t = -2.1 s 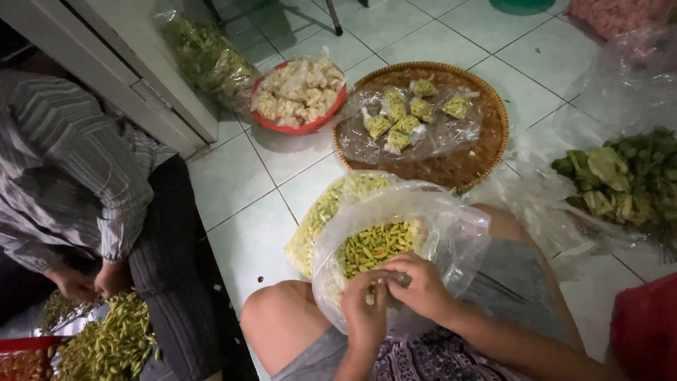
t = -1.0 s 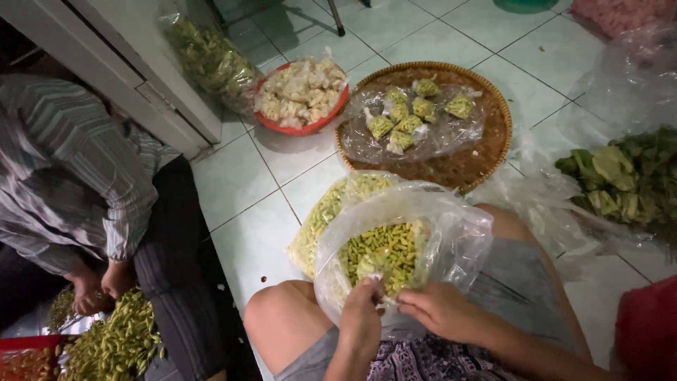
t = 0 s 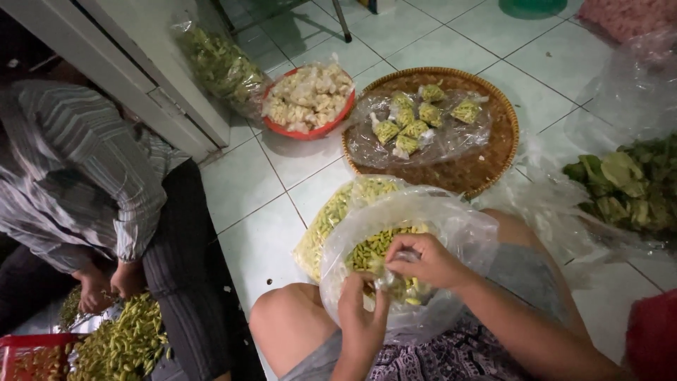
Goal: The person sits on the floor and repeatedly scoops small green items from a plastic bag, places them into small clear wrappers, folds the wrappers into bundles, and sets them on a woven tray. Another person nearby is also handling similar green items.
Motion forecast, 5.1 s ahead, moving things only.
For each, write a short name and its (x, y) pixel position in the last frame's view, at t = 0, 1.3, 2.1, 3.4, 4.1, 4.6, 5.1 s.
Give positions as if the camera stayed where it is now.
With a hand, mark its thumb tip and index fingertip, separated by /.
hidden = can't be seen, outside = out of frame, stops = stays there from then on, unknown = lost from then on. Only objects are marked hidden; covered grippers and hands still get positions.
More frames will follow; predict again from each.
small clear bag of green chilies: (398, 282) (396, 283) (396, 289) (392, 284) (391, 288) (443, 220) (431, 136)
large plastic bag of green chilies: (405, 259) (405, 259) (405, 259) (405, 259) (405, 259) (395, 263) (383, 255)
left hand: (381, 289)/(379, 286) (369, 296)/(385, 281) (380, 282)/(382, 279) (377, 273)/(378, 271) (378, 282)/(380, 284) (374, 257)/(363, 223) (344, 230)/(340, 227)
right hand: (389, 267)/(389, 265) (396, 279)/(389, 275) (386, 274)/(378, 269) (385, 274)/(380, 271) (384, 272)/(380, 271) (440, 196)/(438, 195) (402, 209)/(400, 201)

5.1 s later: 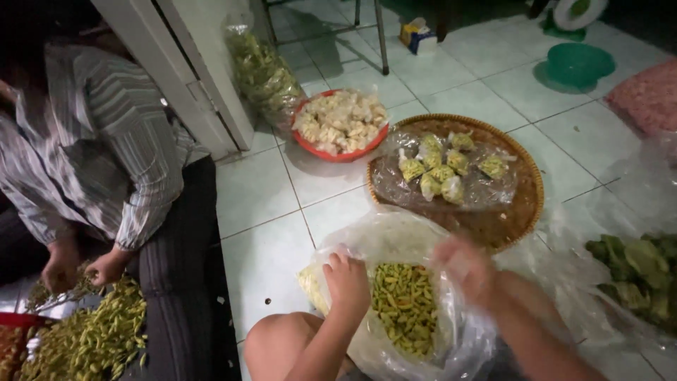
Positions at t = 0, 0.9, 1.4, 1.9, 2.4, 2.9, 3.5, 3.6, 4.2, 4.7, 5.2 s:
large plastic bag of green chilies: (402, 300) (409, 277) (410, 269) stops
small clear plastic wrapper: hidden hidden hidden hidden (580, 232) (522, 213) (423, 289) (422, 293) (446, 261) (497, 208) (487, 236)
left hand: (362, 269)/(356, 265) (407, 331)/(405, 280) unknown
right hand: (437, 256)/(433, 247) (446, 209)/(441, 214) (561, 233)/(567, 230) (576, 257)/(582, 259) (601, 218)/(603, 222) (588, 247)/(589, 239) (475, 309)/(474, 315) (469, 315)/(475, 321) (473, 269)/(477, 277) (495, 231)/(504, 220) (487, 259)/(483, 270)

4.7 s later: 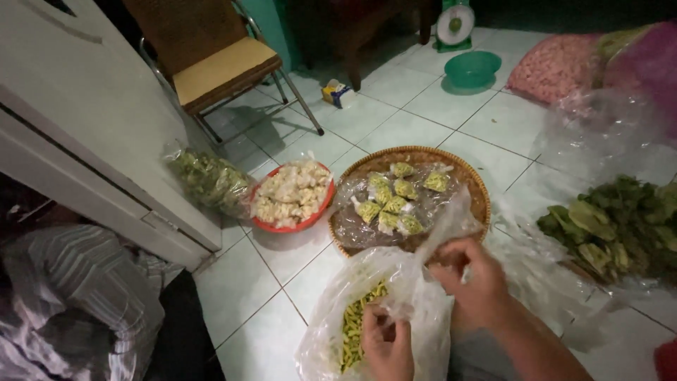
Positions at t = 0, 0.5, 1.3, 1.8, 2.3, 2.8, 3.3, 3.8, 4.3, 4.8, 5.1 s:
small clear plastic wrapper: (432, 252) (437, 278) (427, 321) (406, 320) (391, 327) (382, 334) (371, 335) (386, 360) (377, 347) (338, 334) (345, 335)
left hand: (403, 317)/(395, 320) (423, 324)/(422, 330) (427, 331)/(426, 329) (396, 327)/(399, 326) (384, 335)/(382, 331) (375, 337)/(374, 330) (380, 351)/(383, 337) outside/(390, 374) (376, 371)/(391, 357) (333, 362)/(338, 355) (335, 360)/(340, 352)
right hand: (435, 275)/(438, 264) (444, 300)/(445, 312) (431, 319)/(442, 319) (415, 317)/(412, 318) (399, 330)/(403, 323) (391, 341)/(389, 323) (396, 342)/(400, 350) (415, 362)/(400, 361) (387, 350)/(387, 355) (355, 348)/(345, 312) (371, 363)/(364, 343)

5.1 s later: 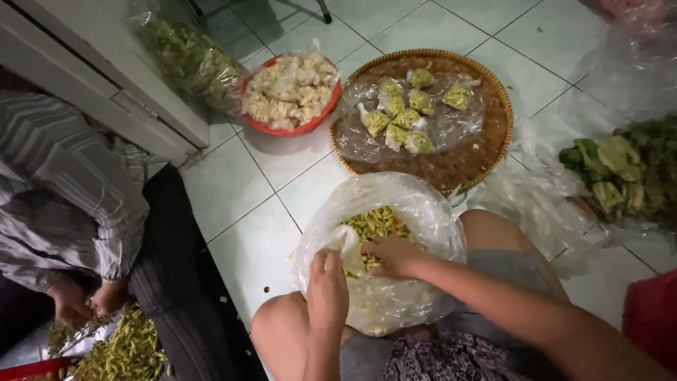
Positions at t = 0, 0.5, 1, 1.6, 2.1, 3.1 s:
small clear plastic wrapper: (345, 247) (355, 253) (367, 249) (362, 247) (361, 248) (354, 247)
handful of green chilies: hidden (390, 237) (383, 233) (372, 244) (364, 250) (355, 252)
left hand: (334, 268)/(339, 262) (349, 282)/(357, 263) (377, 262)/(375, 259) (374, 262)/(372, 268) (372, 259)/(369, 251) (362, 266)/(359, 259)
right hand: (367, 274)/(362, 255) (391, 234)/(377, 217) (378, 206)/(374, 220) (364, 223)/(362, 227) (367, 215)/(359, 228) (375, 248)/(375, 249)

